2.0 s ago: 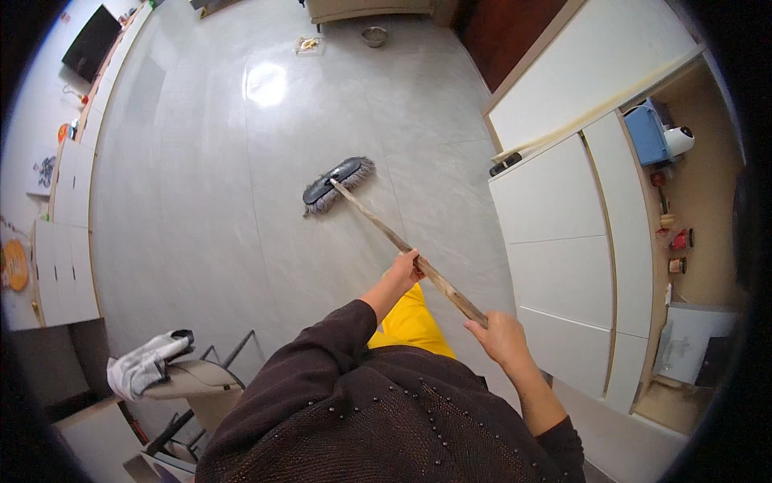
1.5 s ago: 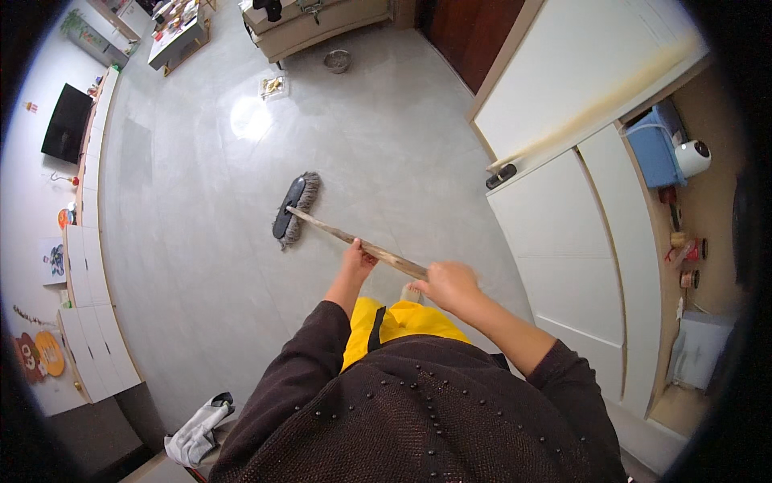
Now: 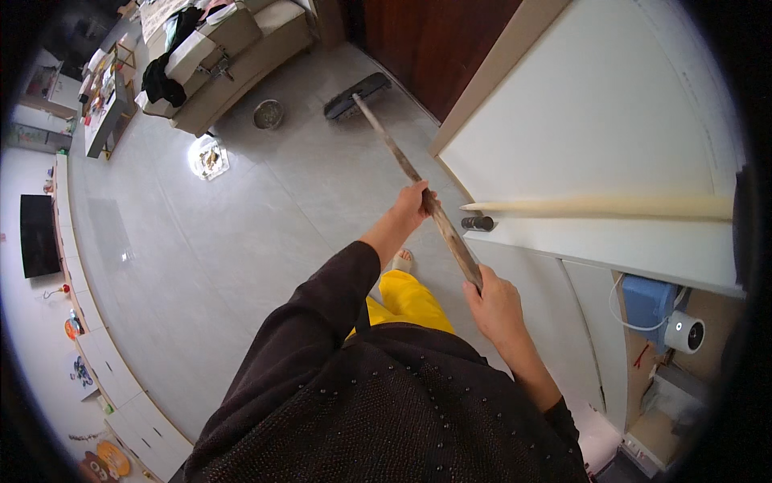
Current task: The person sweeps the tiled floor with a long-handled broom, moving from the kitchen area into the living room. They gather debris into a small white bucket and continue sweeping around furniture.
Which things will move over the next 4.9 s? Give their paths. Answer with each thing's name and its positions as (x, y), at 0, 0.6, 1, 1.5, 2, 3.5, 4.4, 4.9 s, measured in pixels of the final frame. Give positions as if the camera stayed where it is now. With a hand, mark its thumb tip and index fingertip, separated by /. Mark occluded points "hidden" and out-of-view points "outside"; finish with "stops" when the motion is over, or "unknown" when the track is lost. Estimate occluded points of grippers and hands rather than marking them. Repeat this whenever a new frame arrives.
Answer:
wooden-handled broom with gray bristles: (401, 157) (336, 140) (201, 174) (124, 219) (146, 211) (306, 160) (300, 219) (362, 196)
left hand: (422, 181)/(425, 188) (374, 144)/(372, 153) (241, 155)/(242, 161) (156, 190)/(165, 195) (172, 202)/(177, 202) (365, 162)/(364, 164) (374, 216)/(377, 219) (445, 196)/(449, 199)
right hand: (467, 286)/(478, 270) (321, 262)/(326, 226) (159, 208)/(154, 194) (57, 235)/(67, 224) (108, 199)/(106, 186) (429, 196)/(445, 176) (458, 245)/(465, 230) (521, 246)/(513, 214)

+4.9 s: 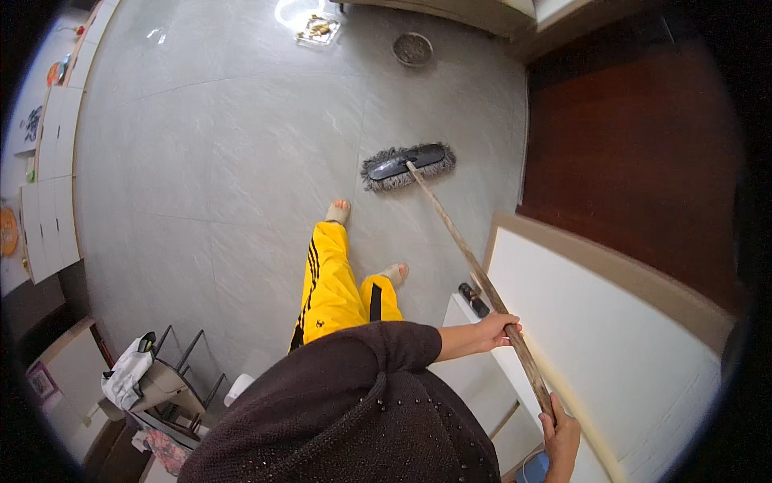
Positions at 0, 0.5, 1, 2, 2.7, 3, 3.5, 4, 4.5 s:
wooden-handled broom with gray bristles: (466, 250) (317, 148) (289, 183) (275, 294) (108, 197) (156, 265) (239, 371) (176, 309) (82, 241)
left hand: (517, 316)/(517, 320) (371, 177)/(375, 181) (354, 212)/(354, 214) (338, 317)/(340, 319) (187, 267)/(207, 264) (193, 274)/(216, 274) (286, 376)/(297, 388) (206, 319)/(219, 319) (134, 302)/(145, 299)
right hand: (543, 417)/(556, 395) (431, 264)/(438, 235) (412, 308)/(423, 297) (375, 416)/(381, 395) (132, 214)/(139, 226) (224, 374)/(231, 371) (318, 474)/(324, 460) (236, 402)/(241, 390) (100, 260)/(102, 264)

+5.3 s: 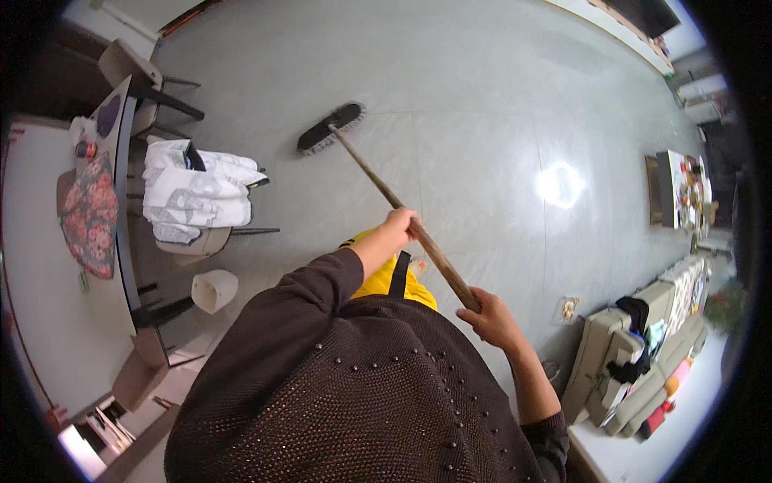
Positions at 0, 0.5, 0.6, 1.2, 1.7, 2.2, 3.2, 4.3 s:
wooden-handled broom with gray bristles: (386, 192) (342, 156) (344, 152) (479, 120) (563, 101) (408, 59) (389, 30) outside
left hand: (413, 211)/(413, 213) (367, 163)/(370, 169) (368, 159)/(372, 166) (492, 136)/(496, 141) (580, 117)/(584, 123) (425, 79)/(422, 85) outside outside/(537, 10)
right hand: (460, 312)/(464, 297) (433, 204)/(439, 194) (442, 200)/(445, 187) (607, 132)/(607, 131) (676, 127)/(677, 132) (541, 72)/(540, 67) (484, 20)/(476, 16) outside

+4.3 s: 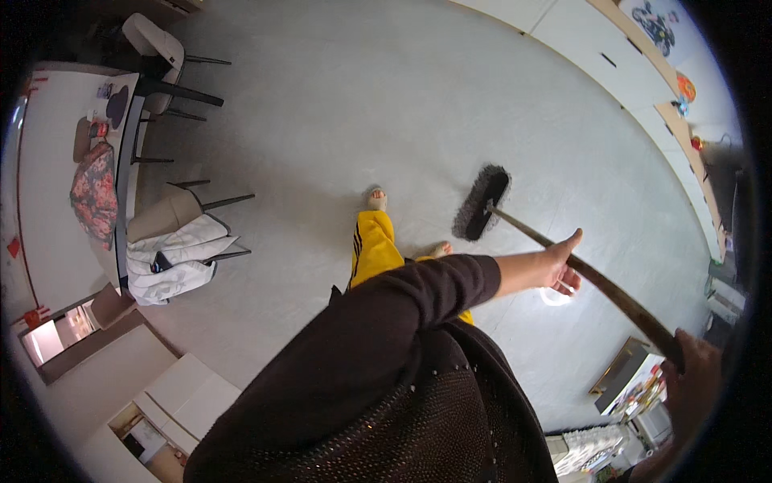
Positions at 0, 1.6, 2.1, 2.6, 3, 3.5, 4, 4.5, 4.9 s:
wooden-handled broom with gray bristles: (549, 245) (280, 91) (432, 81) (562, 72) (462, 6) outside outside outside (631, 57)
left hand: (579, 234)/(575, 266) (313, 91)/(319, 103) (480, 109)/(485, 119) (581, 110)/(581, 118) (485, 42)/(482, 48) (338, 16)/(338, 24) (397, 0)/(400, 1) (521, 12)/(524, 15) (621, 76)/(623, 80)
right hand: (676, 369)/(690, 335) (358, 93)/(369, 84) (612, 102)/(615, 113) (714, 135)/(713, 143) (613, 59)/(615, 66) outside outside outside/(621, 9) (704, 100)/(706, 111)

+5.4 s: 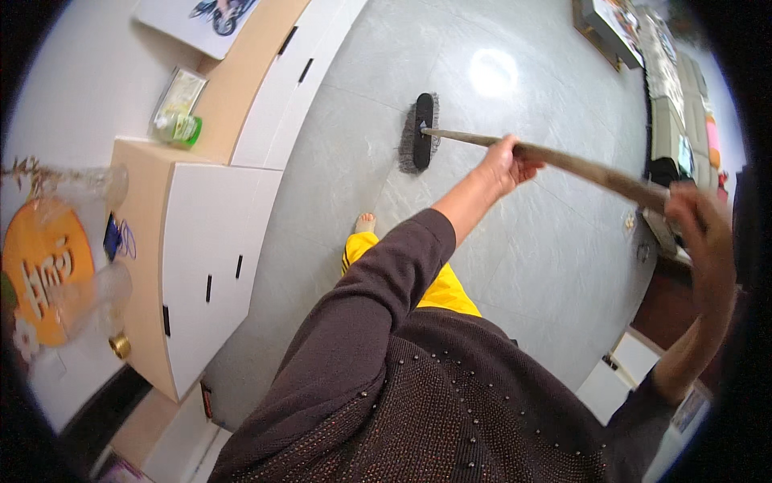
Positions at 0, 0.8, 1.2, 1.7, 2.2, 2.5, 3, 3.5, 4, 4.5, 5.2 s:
wooden-handled broom with gray bristles: (521, 149) (412, 297) (377, 358) (357, 288) (352, 147) (366, 45) (378, 222) (371, 320) (412, 179) (450, 57) (408, 341)
left hand: (521, 139)/(534, 149) (416, 325)/(409, 328) (381, 378)/(375, 383) (364, 314)/(359, 320) (347, 199)/(350, 208) (332, 185)/(339, 198) (389, 236)/(390, 252) (375, 348)/(369, 353) (344, 256)/(348, 268) (332, 195)/(339, 206) (414, 361)/(402, 364)
right hand: (680, 209)/(683, 200) (396, 439)/(403, 437) (371, 477)/(379, 476) (344, 422)/(353, 424) (328, 249)/(332, 260) (365, 89)/(369, 101) (345, 404)/(352, 402) (329, 465)/(335, 464) (380, 304)/(381, 307) (452, 129)/(457, 144) outside

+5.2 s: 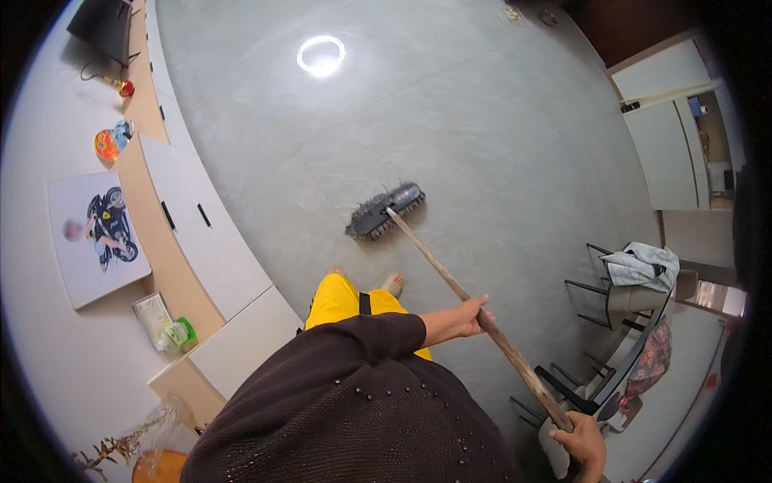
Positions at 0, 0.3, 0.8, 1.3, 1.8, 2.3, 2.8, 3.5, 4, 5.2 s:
wooden-handled broom with gray bristles: (456, 287) (447, 266) (357, 130) (308, 25) (462, 180) (538, 224) (476, 111) (413, 42) (563, 202) (564, 149)
left hand: (486, 294)/(484, 306) (471, 277)/(468, 289) (373, 154)/(380, 161) (328, 109)/(342, 116) (481, 208)/(487, 218) (546, 255)/(547, 265) (482, 137)/(486, 145) (383, 34)/(396, 49) (536, 207)/(538, 212) (553, 170)/(555, 175)
right hand: (551, 435)/(562, 432) (523, 407)/(532, 406) (414, 238)/(426, 243) (327, 66)/(339, 72) (566, 321)/(567, 318) (618, 337)/(614, 327) (573, 179)/(567, 178) (465, 85)/(458, 86) (637, 309)/(643, 305) (629, 224)/(631, 225)

